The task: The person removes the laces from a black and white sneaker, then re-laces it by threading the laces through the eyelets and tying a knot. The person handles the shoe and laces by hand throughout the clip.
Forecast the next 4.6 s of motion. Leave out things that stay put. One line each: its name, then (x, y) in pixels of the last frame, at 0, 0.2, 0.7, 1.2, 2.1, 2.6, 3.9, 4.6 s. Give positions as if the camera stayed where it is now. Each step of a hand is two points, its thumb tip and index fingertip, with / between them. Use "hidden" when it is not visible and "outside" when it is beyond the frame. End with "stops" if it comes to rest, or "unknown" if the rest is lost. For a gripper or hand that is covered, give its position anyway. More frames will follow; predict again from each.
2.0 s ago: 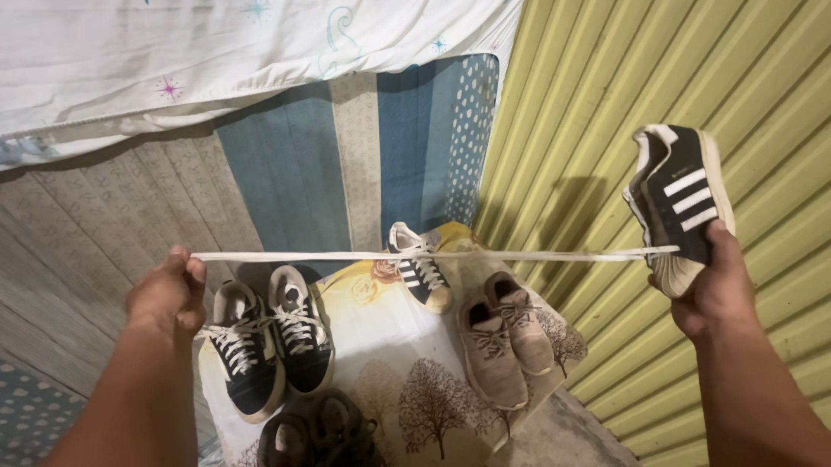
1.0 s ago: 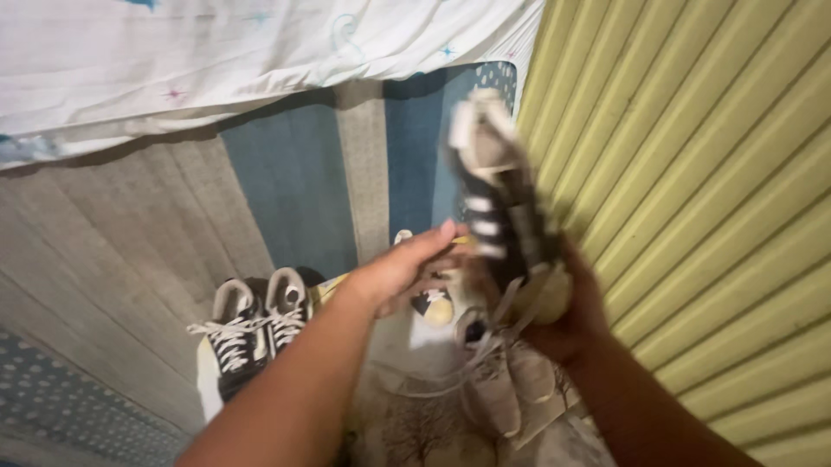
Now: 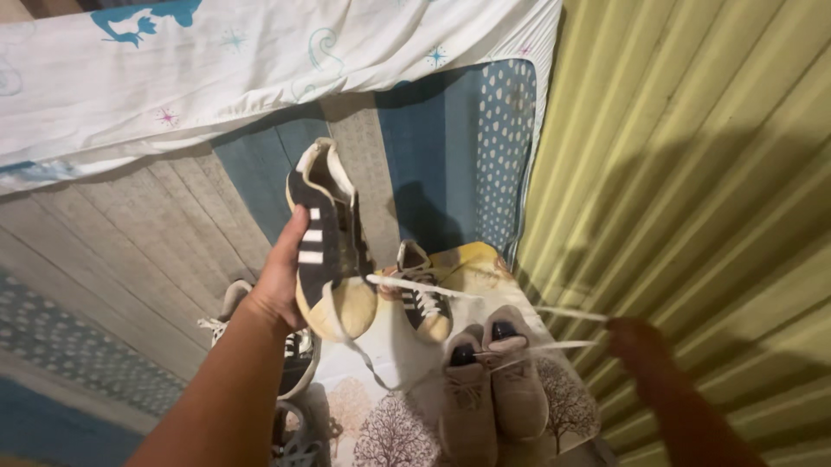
black sneaker with white stripes: (330, 240) (311, 240) (317, 274) (319, 281) (346, 293) (366, 289) (369, 288) (408, 258)
white shoelace: (487, 311) (517, 309) (539, 340) (336, 319) (374, 351) (369, 345) (330, 372) (364, 317)
left hand: (303, 210)/(348, 231) (275, 209)/(326, 224) (289, 244)/(341, 268) (296, 250)/(338, 265) (321, 265)/(366, 283) (335, 265)/(389, 283) (320, 260)/(380, 291) (341, 267)/(349, 271)
right hand: (608, 332)/(601, 332) (699, 358)/(694, 358) (614, 296)/(605, 288) (357, 319)/(357, 324) (385, 314)/(388, 315) (388, 333)/(387, 327) (404, 271)/(377, 287) (424, 270)/(396, 285)

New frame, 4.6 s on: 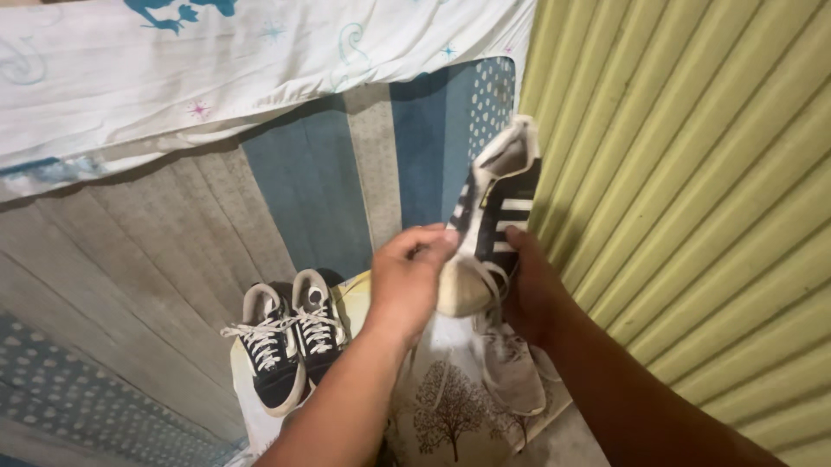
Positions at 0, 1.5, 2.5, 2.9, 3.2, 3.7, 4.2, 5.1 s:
black sneaker with white stripes: (491, 221) (543, 260) (533, 253) (510, 253) (524, 247) (538, 247) (535, 241) (524, 296)
white shoelace: (483, 275) (496, 291) (471, 341) (467, 326) (473, 331) (506, 281) (476, 292) (374, 238)
left hand: (456, 233)/(454, 237) (448, 288)/(436, 296) (520, 272)/(500, 278) (482, 294)/(474, 302) (500, 276)/(495, 287) (488, 289)/(483, 291) (456, 301)/(509, 337) (245, 59)/(270, 73)
right hand: (513, 229)/(478, 247) (579, 247)/(527, 243) (567, 244)/(519, 246) (546, 242)/(502, 256) (560, 243)/(511, 252) (572, 237)/(519, 240) (572, 238)/(518, 233) (553, 280)/(510, 284)

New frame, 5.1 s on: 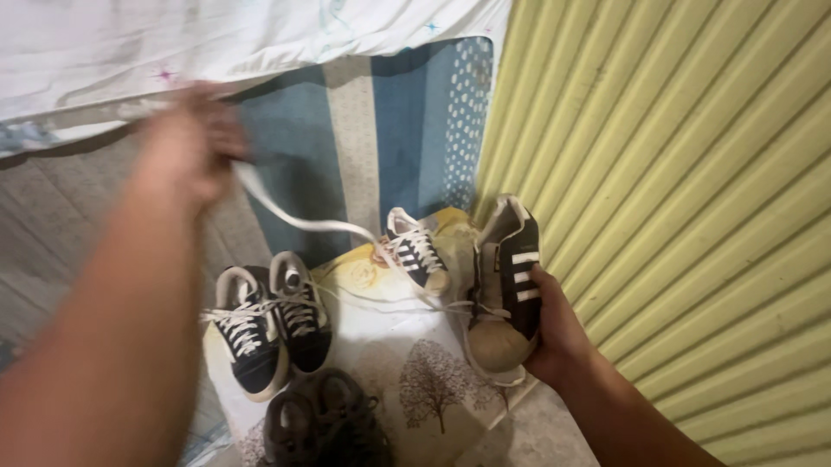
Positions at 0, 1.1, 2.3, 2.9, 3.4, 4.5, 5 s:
black sneaker with white stripes: (504, 285) (479, 278) (471, 262) (466, 259) (419, 290) (360, 270) (358, 277)
white shoelace: (351, 231) (460, 300) (462, 301) (461, 293) (416, 313) (364, 289) (371, 302)
left hand: (201, 39)/(231, 56) (456, 278)/(455, 275) (460, 290)/(460, 282) (463, 264)/(435, 246) (373, 230)/(435, 255) (314, 212)/(371, 228) (314, 217)/(374, 235)
right hand: (532, 268)/(489, 274) (513, 263)/(470, 278) (503, 244)/(458, 262) (495, 242)/(442, 261) (450, 267)/(415, 297) (433, 301)/(412, 293) (425, 310)/(426, 309)

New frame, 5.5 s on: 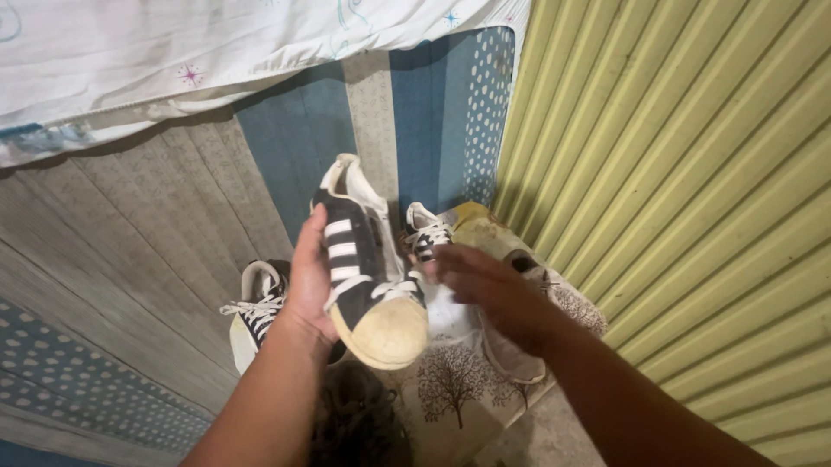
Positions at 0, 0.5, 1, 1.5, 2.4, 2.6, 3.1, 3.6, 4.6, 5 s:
black sneaker with white stripes: (367, 262) (369, 263) (379, 274) (398, 298) (455, 256) (461, 263) (466, 257) (451, 237) (373, 279) (432, 293)
white shoelace: (387, 288) (395, 282) (397, 302) (410, 313) (461, 280) (467, 286) (472, 282) (462, 267) (433, 295) (439, 316)
left hand: (321, 206)/(378, 221) (326, 206)/(373, 222) (348, 209)/(396, 233) (391, 228)/(426, 262) (439, 201)/(419, 182) (459, 221)/(436, 192) (437, 159)/(424, 155) (420, 265)/(466, 288) (342, 251)/(383, 256) (407, 259)/(443, 270)
right hand: (457, 283)/(447, 266) (437, 289)/(441, 287) (447, 263)/(433, 267) (436, 317)/(439, 318) (516, 243)/(448, 267) (515, 253)/(460, 278) (519, 259)/(459, 279) (512, 245)/(438, 264) (692, 227)/(682, 226) (485, 281)/(465, 253)

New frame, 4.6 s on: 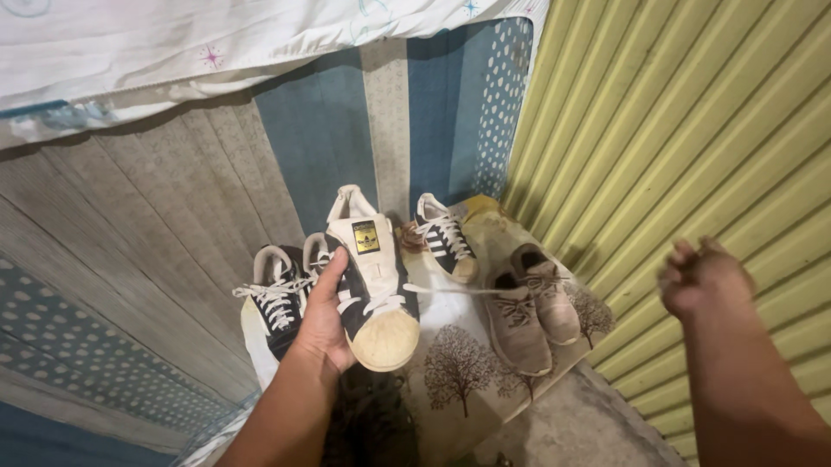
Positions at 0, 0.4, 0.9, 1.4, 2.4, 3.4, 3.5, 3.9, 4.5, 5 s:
black sneaker with white stripes: (373, 276) (433, 291) (458, 300) (439, 297) (379, 286) (406, 277) (416, 284) (398, 283) (484, 249) (520, 234)
white shoelace: (435, 291) (440, 314) (480, 321) (459, 324) (372, 319) (429, 291) (426, 295) (401, 298) (390, 239) (509, 254)
left hand: (341, 248)/(383, 252) (407, 256)/(444, 268) (425, 272)/(470, 279) (401, 260)/(453, 266) (359, 243)/(405, 267) (364, 247)/(405, 279) (383, 288)/(393, 278) (376, 272)/(370, 275) (289, 229)/(284, 229) (489, 257)/(479, 262)
right hand: (701, 224)/(691, 223) (486, 280)/(467, 250) (489, 298)/(479, 270) (472, 290)/(469, 285) (390, 296)/(384, 298) (462, 309)/(383, 310) (469, 311)/(396, 309) (464, 306)/(395, 308) (547, 271)/(478, 273) (593, 238)/(507, 254)

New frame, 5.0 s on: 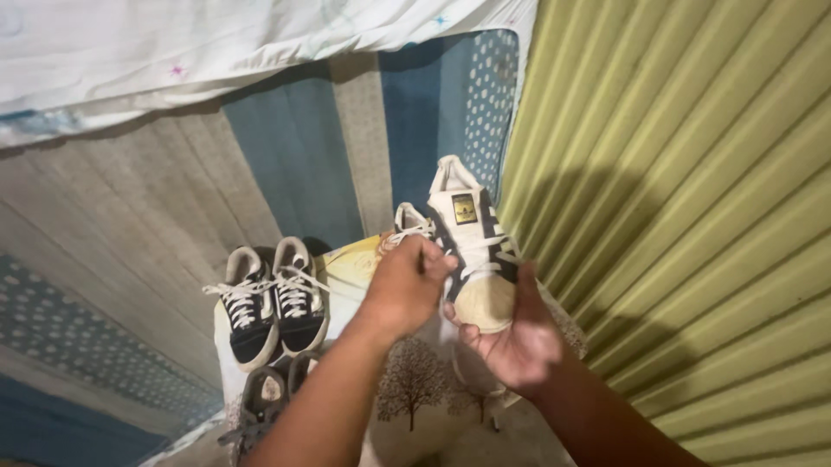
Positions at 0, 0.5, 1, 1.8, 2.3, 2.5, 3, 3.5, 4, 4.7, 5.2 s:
black sneaker with white stripes: (471, 246) (493, 250) (496, 249) (502, 267) (481, 269) (489, 267) (467, 253) (476, 248) (482, 263) (475, 260) (470, 254)
white shoelace: (467, 265) (453, 276) (470, 273) (402, 273) (427, 299) (468, 299) (456, 295) (444, 290) (461, 289) (477, 282) (479, 272)
left hand: (447, 266)/(440, 270) (393, 259)/(382, 233) (462, 269)/(487, 295) (262, 225)/(274, 235) (445, 211)/(460, 235) (423, 322)/(426, 323) (534, 298)/(503, 297) (532, 297)/(518, 285) (463, 245)/(470, 248) (470, 257)/(474, 263) (472, 246)/(474, 246)
right hand: (537, 255)/(458, 264) (562, 259)/(479, 270) (551, 265)/(492, 272) (534, 268)/(481, 287) (521, 278)/(469, 296) (530, 281)/(471, 292) (504, 293)/(462, 300) (488, 298)/(466, 294) (523, 277)/(474, 289) (515, 276)/(472, 290) (505, 269)/(466, 290)

